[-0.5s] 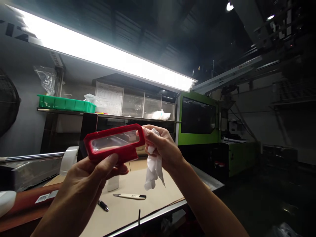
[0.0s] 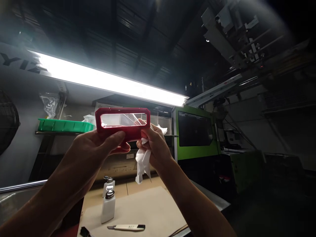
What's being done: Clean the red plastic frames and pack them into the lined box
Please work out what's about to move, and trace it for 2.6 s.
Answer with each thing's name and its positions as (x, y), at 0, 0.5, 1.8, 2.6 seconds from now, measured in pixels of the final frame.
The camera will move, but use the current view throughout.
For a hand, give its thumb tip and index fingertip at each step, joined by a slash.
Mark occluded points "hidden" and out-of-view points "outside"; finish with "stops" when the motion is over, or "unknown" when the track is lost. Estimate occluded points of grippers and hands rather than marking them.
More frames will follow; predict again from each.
red plastic frame with clear window: (123, 124) (125, 117) (112, 138) outside
white wiping cloth: (143, 161) (151, 156) (149, 178) outside
left hand: (127, 130)/(128, 131) (128, 123)/(130, 123) (111, 142)/(115, 141) unknown
right hand: (135, 120)/(144, 133) (144, 113)/(145, 120) (141, 143)/(137, 136) (96, 231)/(99, 216)

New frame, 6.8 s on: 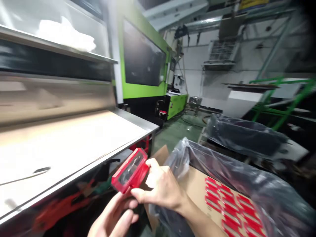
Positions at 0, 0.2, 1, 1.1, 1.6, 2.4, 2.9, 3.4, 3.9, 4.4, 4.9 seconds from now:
red plastic frame with clear window: (130, 171) (9, 218) hidden hidden hidden hidden hidden hidden hidden hidden hidden
right hand: (132, 193)/(142, 171) outside/(64, 191) unknown

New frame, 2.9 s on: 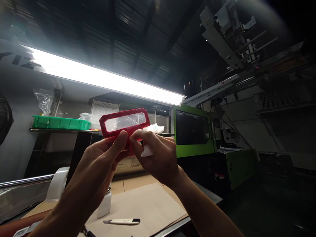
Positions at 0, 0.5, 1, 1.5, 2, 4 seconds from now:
red plastic frame with clear window: (125, 126) (114, 127) (115, 130) (116, 130) (125, 121) outside
white wiping cloth: (147, 151) (156, 151) (152, 152) (147, 158) (143, 162) hidden
left hand: (134, 134)/(138, 134) (120, 134)/(122, 136) (118, 138)/(121, 143) (119, 138)/(121, 144) (128, 131)/(129, 137) outside
right hand: (133, 139)/(130, 142) (139, 129)/(136, 128) (138, 116)/(137, 123) (135, 120)/(142, 130) (134, 131)/(141, 137) outside

